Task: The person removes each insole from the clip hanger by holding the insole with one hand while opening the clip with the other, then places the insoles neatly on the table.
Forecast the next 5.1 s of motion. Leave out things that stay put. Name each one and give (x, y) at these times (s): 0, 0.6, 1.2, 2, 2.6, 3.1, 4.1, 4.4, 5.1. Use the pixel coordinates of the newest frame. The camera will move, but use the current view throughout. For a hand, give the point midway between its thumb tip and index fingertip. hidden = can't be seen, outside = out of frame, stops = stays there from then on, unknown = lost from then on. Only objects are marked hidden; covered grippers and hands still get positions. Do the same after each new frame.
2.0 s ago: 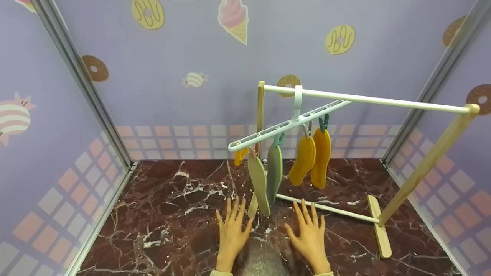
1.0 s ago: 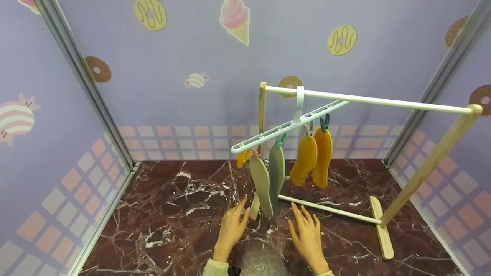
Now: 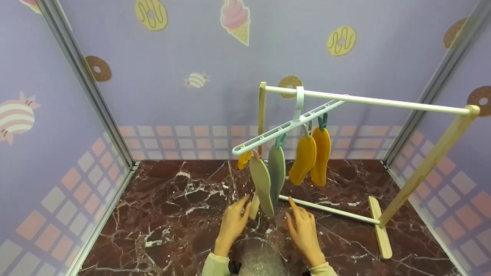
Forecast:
pale green insole: (262, 185) (262, 185) (262, 185) (262, 185) (262, 185) (262, 185) (262, 185) (269, 192) (268, 192)
left hand: (248, 196) (248, 190) (249, 184) (245, 175) (248, 167) (252, 162) (255, 154) (255, 153) (261, 155)
right hand: (285, 203) (282, 200) (279, 198) (276, 196) (276, 194) (275, 193) (272, 192) stops

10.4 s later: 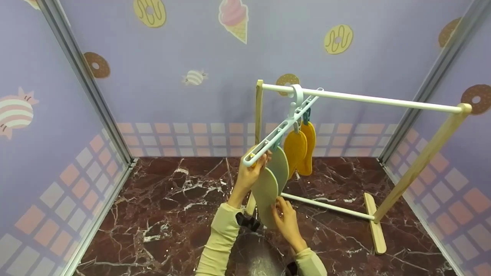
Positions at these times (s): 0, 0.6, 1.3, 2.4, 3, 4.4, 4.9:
pale green insole: (265, 196) (267, 196) (268, 197) (271, 200) (274, 201) (283, 204) (284, 204)
left hand: (265, 150) (264, 149) (264, 149) (264, 149) (262, 149) (255, 152) (251, 149)
right hand: (270, 198) (270, 199) (272, 200) (277, 202) (280, 204) (287, 208) (288, 208)

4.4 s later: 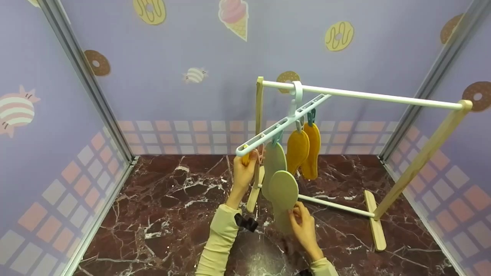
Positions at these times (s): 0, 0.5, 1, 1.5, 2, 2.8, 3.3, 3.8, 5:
pale green insole: (283, 201) (284, 201) (288, 201) (290, 204) (291, 205) (294, 207) (297, 208) (298, 211) (299, 216)
right hand: (287, 205) (288, 205) (292, 206) (293, 207) (295, 208) (297, 211) (300, 211) (301, 213) (302, 217)

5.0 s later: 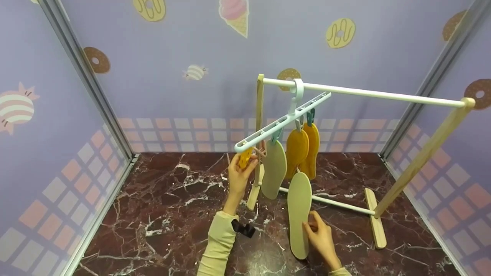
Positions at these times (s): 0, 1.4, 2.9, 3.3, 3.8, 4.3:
pale green insole: (299, 214) (300, 222) (299, 232) (298, 234) (299, 235) (294, 238)
right hand: (302, 215) (302, 221) (301, 228) stops

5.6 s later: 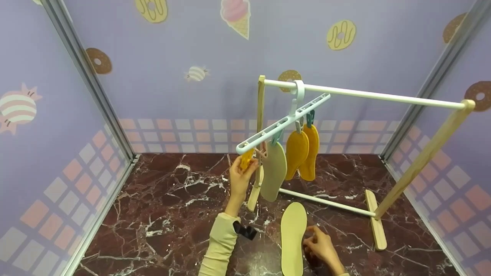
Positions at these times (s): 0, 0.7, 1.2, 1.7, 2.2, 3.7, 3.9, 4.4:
left hand: (253, 156) (256, 152) (259, 149) (263, 151) (266, 149) (268, 165) (272, 170) (280, 170)
right hand: (302, 232) (302, 228) (302, 222) (299, 218) (296, 214) (290, 205) stops

